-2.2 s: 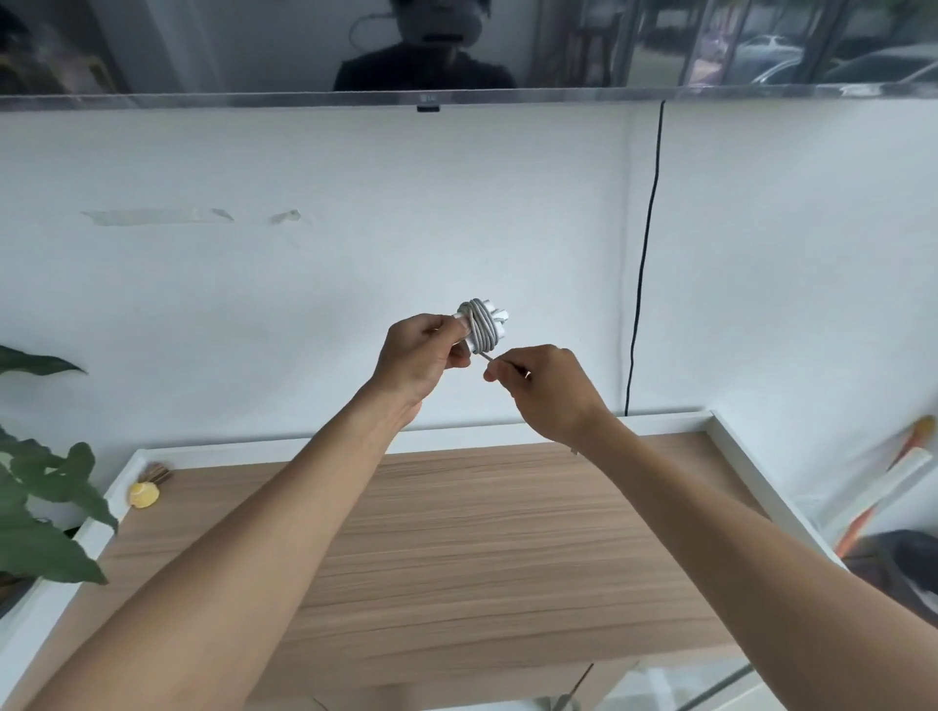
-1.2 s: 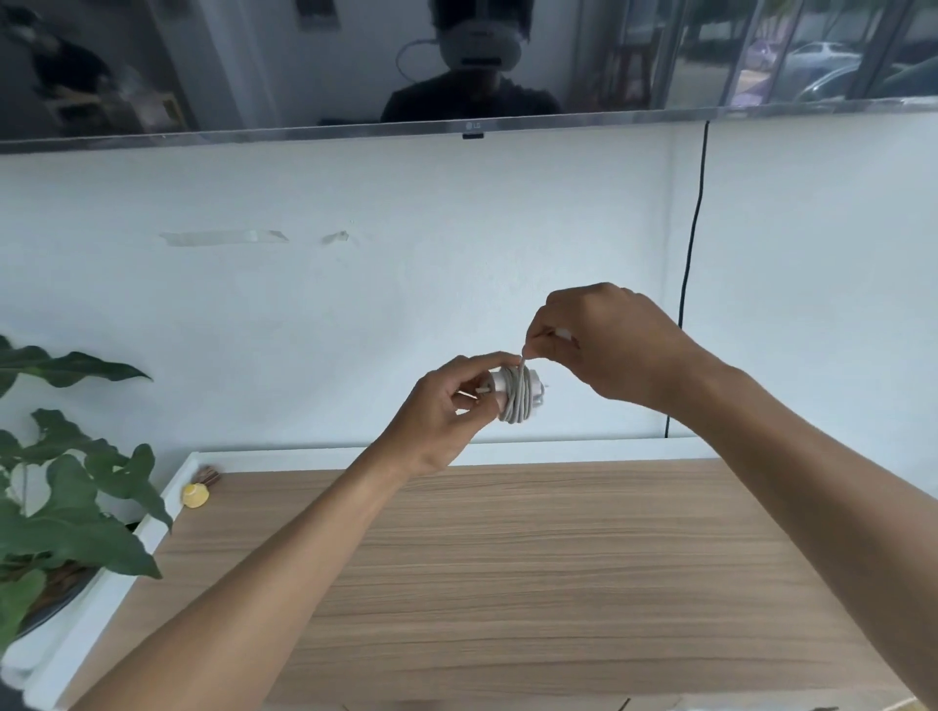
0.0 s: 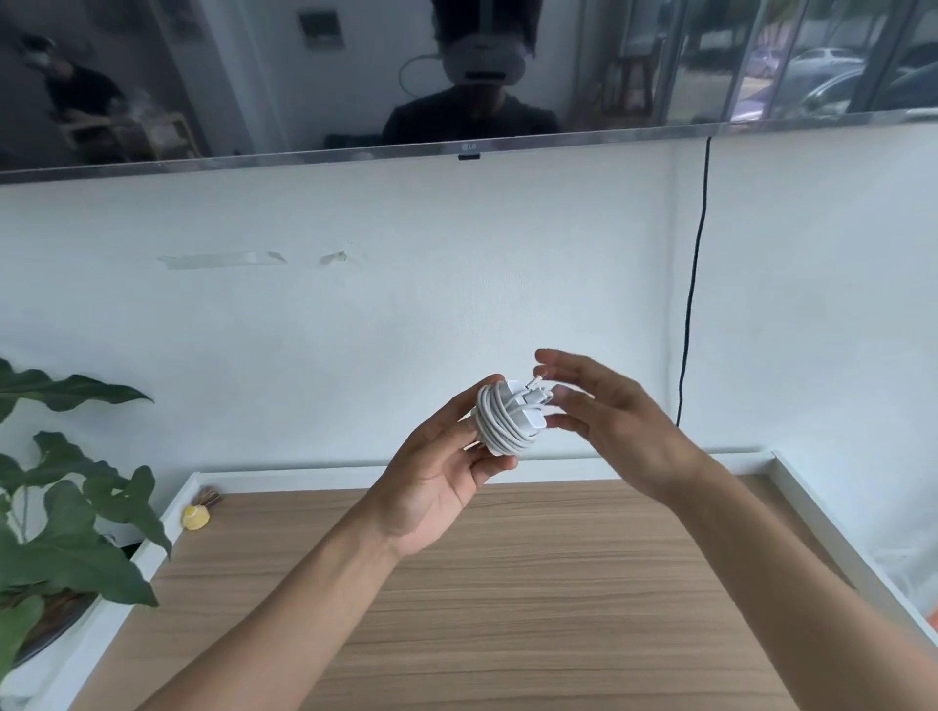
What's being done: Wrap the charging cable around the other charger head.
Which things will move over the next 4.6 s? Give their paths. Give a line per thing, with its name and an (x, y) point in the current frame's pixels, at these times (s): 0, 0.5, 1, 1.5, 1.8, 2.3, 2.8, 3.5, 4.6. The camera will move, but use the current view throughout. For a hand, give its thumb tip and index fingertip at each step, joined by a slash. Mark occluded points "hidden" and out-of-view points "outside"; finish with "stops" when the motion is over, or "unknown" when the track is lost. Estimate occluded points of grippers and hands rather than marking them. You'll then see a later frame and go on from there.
white charger with round coiled cable: (509, 416) (505, 411) (512, 422) (500, 422) (493, 424) (493, 427) (484, 428) (483, 428) (495, 445)
left hand: (499, 422)/(515, 385) (498, 414)/(521, 394) (508, 429)/(530, 411) (500, 428)/(518, 413) (492, 430)/(509, 413) (491, 433)/(508, 414) (480, 431)/(499, 415) (471, 435)/(477, 383) (486, 453)/(499, 414)
right hand: (552, 394)/(533, 363) (543, 411)/(529, 406) (546, 394)/(532, 386) (539, 394)/(520, 395) (531, 408)/(520, 406) (523, 406)/(523, 409) (520, 399)/(510, 407) (510, 415)/(501, 401) (527, 423)/(514, 423)

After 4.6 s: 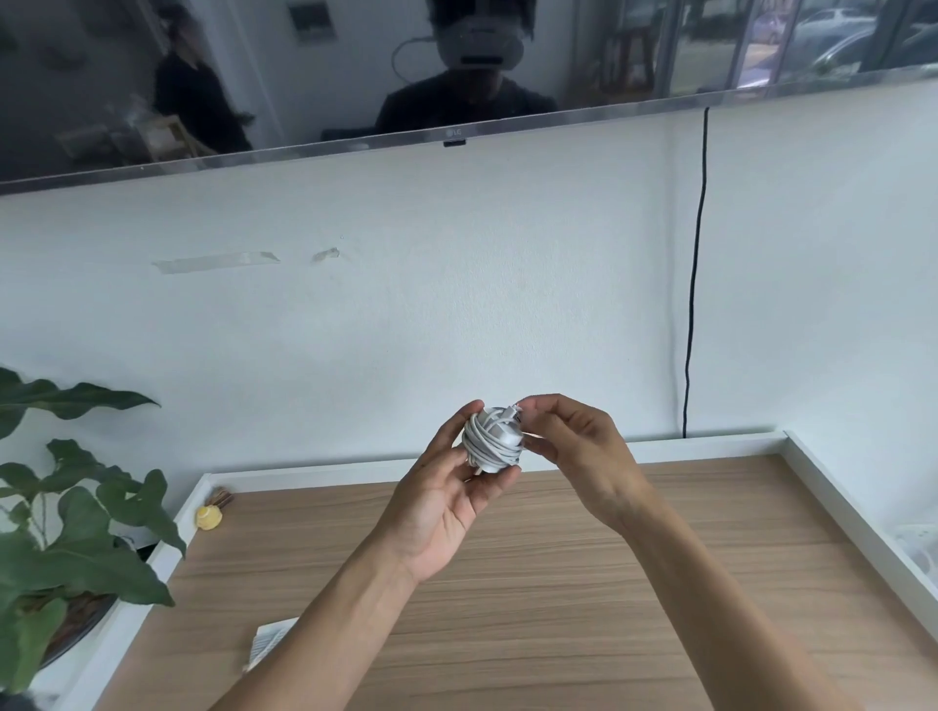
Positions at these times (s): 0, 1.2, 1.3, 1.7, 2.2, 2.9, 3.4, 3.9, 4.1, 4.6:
left hand: (483, 447)/(494, 407) (485, 440)/(492, 406) (469, 437)/(479, 407) (465, 433)/(480, 407) (459, 437)/(482, 409) (476, 442)/(490, 415) (493, 442)/(507, 403) (493, 452)/(507, 412) (495, 443)/(501, 406) (481, 443)/(490, 404)
right hand: (524, 415)/(511, 416) (508, 427)/(512, 405) (511, 427)/(512, 413) (515, 419)/(506, 419) (511, 430)/(509, 430) (520, 440)/(519, 444) (535, 427)/(523, 416) (531, 429)/(523, 425) (525, 422)/(514, 412) (529, 409)/(514, 403)

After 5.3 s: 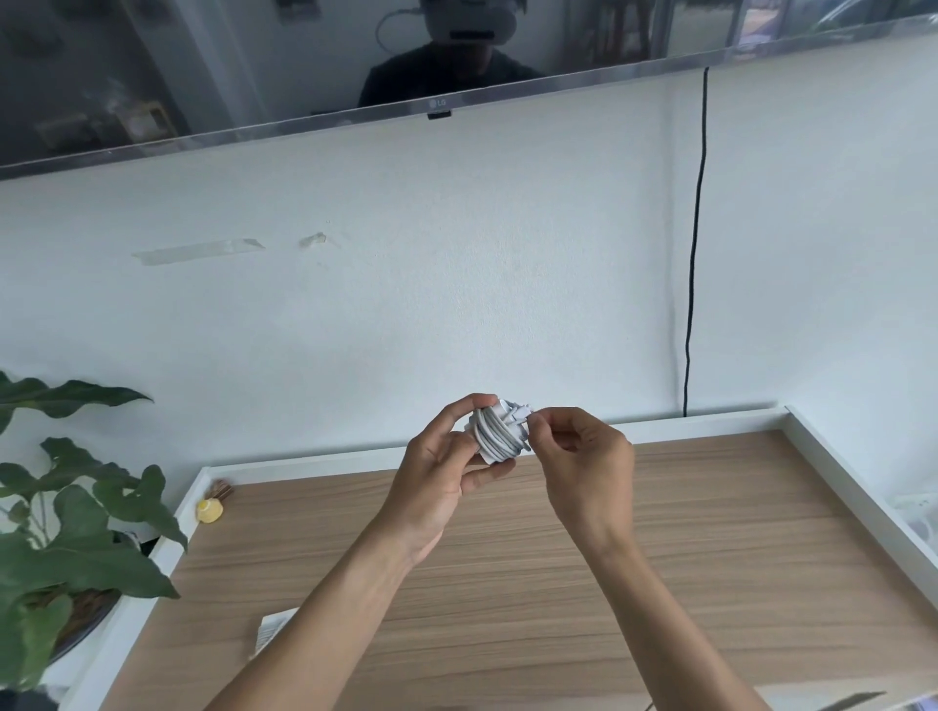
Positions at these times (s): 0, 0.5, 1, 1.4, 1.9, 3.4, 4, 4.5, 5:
white charger with round coiled cable: (498, 431) (491, 437) (482, 442) (479, 446) (480, 445) (485, 469) (478, 444) stops
left hand: (481, 433)/(501, 406) (480, 441)/(493, 407) (472, 449)/(483, 409) (471, 456)/(482, 409) (470, 456)/(481, 411) (476, 482)/(493, 446) (466, 456)/(478, 418) (472, 452)/(482, 418) (471, 447)/(477, 421)
right hand: (535, 415)/(528, 423) (541, 406)/(506, 405) (512, 427)/(497, 416) (509, 422)/(498, 419) (505, 416)/(496, 423) (518, 441)/(500, 439) (542, 448)/(515, 436) (509, 444)/(495, 436) (498, 443)/(493, 434)

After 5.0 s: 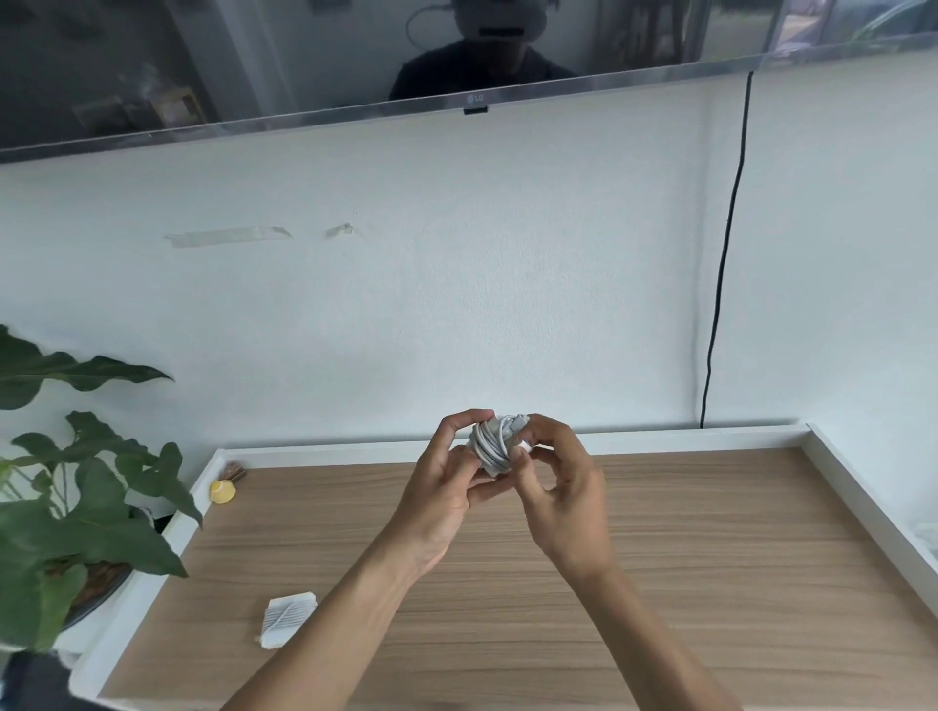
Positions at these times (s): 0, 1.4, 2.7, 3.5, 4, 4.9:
white charger with round coiled cable: (498, 443) (503, 457) (522, 463) (514, 473) (473, 512) (384, 605)
left hand: (489, 444)/(496, 419) (497, 477)/(496, 430) (528, 474)/(508, 433) (521, 483)/(509, 432) (478, 524)/(466, 483) (387, 632)/(370, 591)
right hand: (517, 442)/(513, 433) (538, 430)/(522, 431) (552, 443)/(529, 450) (545, 456)/(518, 458) (510, 517)/(498, 485) (438, 628)/(423, 614)

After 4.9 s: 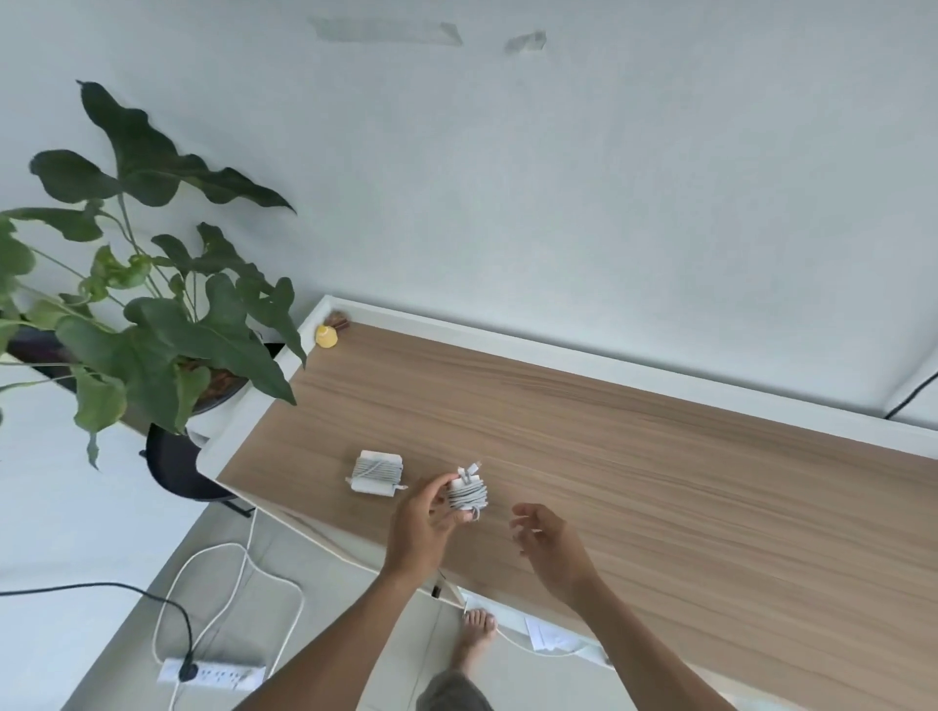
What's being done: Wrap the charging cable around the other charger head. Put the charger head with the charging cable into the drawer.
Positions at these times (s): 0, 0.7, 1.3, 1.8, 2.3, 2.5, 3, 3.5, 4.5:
white drawer with wooden front: (542, 608) (542, 608) (542, 608) (542, 608) (542, 608) (570, 625) (573, 630) (565, 660) outside
left hand: (471, 519)/(461, 477) (470, 531)/(453, 486) (514, 525)/(511, 531) (523, 584)/(526, 560) (551, 587)/(573, 558) (551, 585)/(573, 556) (548, 582)/(571, 554) (548, 589)/(565, 558) outside
right hand: (522, 533)/(510, 517) (519, 541)/(509, 535) (553, 534)/(545, 544) (562, 626)/(550, 630) (593, 647)/(566, 648) (601, 636)/(566, 625) (603, 643)/(564, 622) outside outside

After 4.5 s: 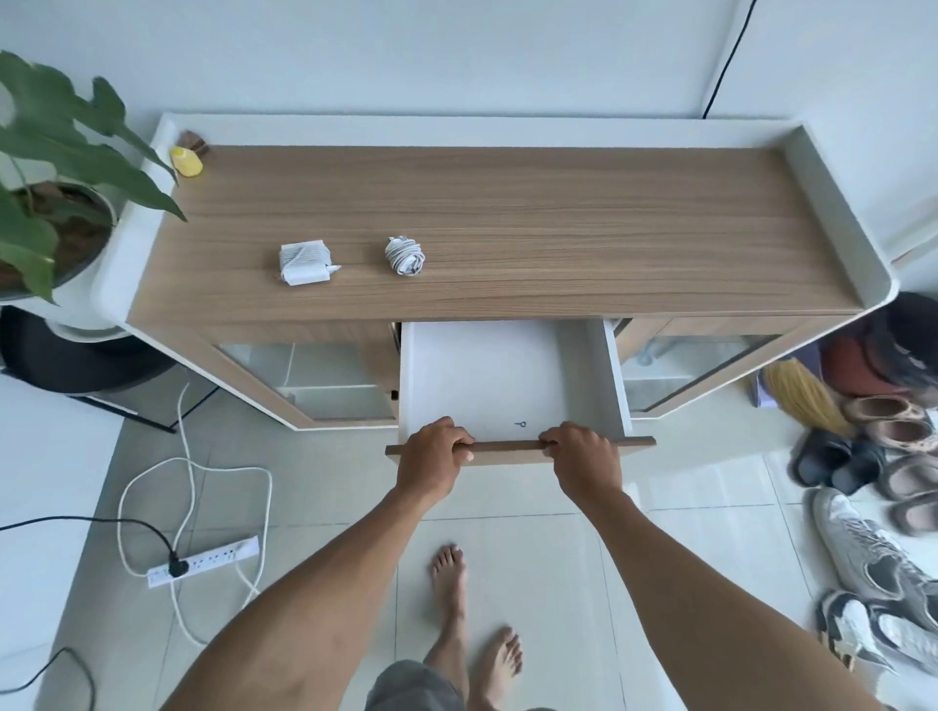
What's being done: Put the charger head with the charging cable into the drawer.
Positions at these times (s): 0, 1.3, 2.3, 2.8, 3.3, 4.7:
white charger with round coiled cable: (405, 257) (405, 257) (405, 256) (518, 285) (540, 380) (552, 403)
rectangular white charger with wrapped cable: (306, 262) (306, 262) (313, 263) (444, 292) (484, 372) hidden
white drawer with wooden front: (510, 399) (504, 417) stops
left hand: (466, 448)/(471, 442) (384, 336)/(386, 335) (315, 281)/(303, 246) (449, 313)/(437, 284) (484, 389)/(477, 360) (515, 398)/(515, 404)
right hand: (558, 441)/(542, 438) (466, 331)/(459, 332) (391, 267)/(416, 245) (501, 306)/(522, 275) (530, 396)/(549, 371) (582, 406)/(574, 410)

